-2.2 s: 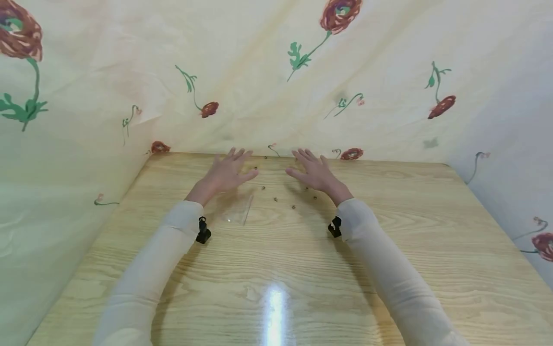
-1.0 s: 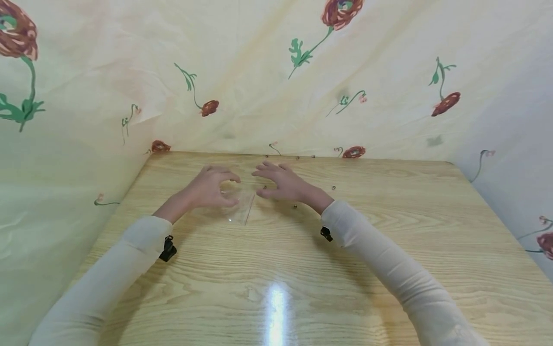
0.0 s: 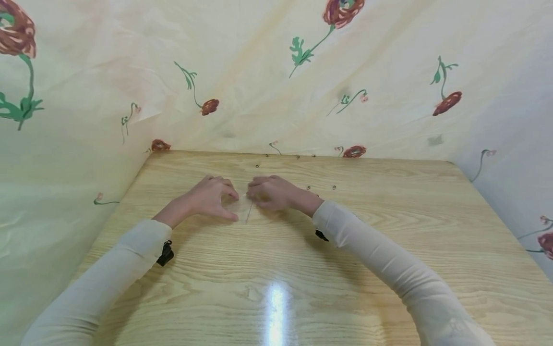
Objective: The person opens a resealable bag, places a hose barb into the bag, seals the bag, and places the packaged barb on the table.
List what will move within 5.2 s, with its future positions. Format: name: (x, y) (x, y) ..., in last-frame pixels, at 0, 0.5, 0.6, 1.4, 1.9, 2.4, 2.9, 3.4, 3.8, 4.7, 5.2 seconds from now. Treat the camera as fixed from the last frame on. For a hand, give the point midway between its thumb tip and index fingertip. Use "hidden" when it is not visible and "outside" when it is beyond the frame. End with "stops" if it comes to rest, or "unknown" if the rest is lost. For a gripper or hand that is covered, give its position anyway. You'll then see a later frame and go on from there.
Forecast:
small clear resealable plastic bag: (240, 208) (241, 207) (241, 207) (243, 208) (242, 210) (242, 209) (243, 203) (245, 184) (249, 174) (269, 175) (271, 176)
left hand: (248, 210) (252, 209) (252, 210) (255, 216) (254, 217) (255, 217) (252, 209) (251, 187) (257, 171) (280, 163) (282, 167)
right hand: (260, 199) (263, 201) (263, 201) (265, 206) (264, 205) (263, 202) (263, 201) (263, 192) (266, 183) (285, 173) (287, 177)

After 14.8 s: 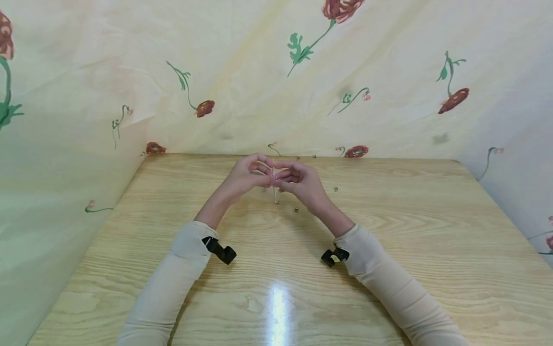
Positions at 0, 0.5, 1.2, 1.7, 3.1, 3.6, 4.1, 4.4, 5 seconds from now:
small clear resealable plastic bag: (274, 186) (274, 186) (273, 186) (273, 183) (273, 177) (273, 174) stops
left hand: (283, 172) (283, 173) (281, 174) (280, 173) (273, 169) (271, 167) (274, 168) (276, 170) (283, 164)
right hand: (284, 174) (284, 174) (286, 176) (288, 175) (294, 171) stops

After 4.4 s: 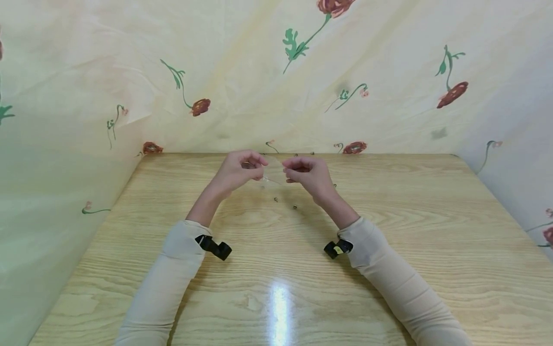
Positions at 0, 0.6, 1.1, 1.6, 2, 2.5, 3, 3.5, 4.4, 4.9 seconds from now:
small clear resealable plastic bag: (272, 173) (273, 170) (269, 172) (267, 176) (266, 177) (266, 178) (263, 180) stops
left hand: (273, 169) (280, 163) (289, 172) (287, 175) (286, 173) (285, 178) (283, 180) (280, 179) stops
right hand: (293, 167) (294, 168) (292, 169) (289, 171) (289, 172) (292, 172) (295, 169) (300, 169) (302, 194) (303, 199)

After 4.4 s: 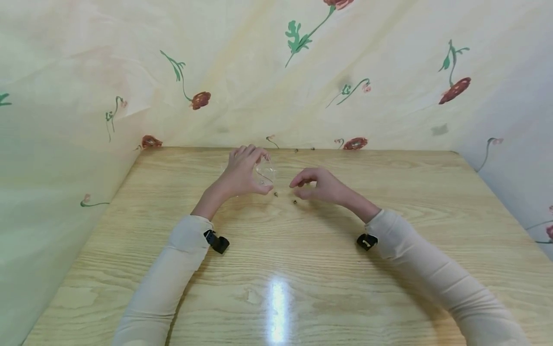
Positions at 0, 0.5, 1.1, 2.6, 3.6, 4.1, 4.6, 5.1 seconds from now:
right hand: (302, 190) (303, 195) (303, 200) (306, 206) (308, 206) (309, 206) (309, 205) (307, 196)

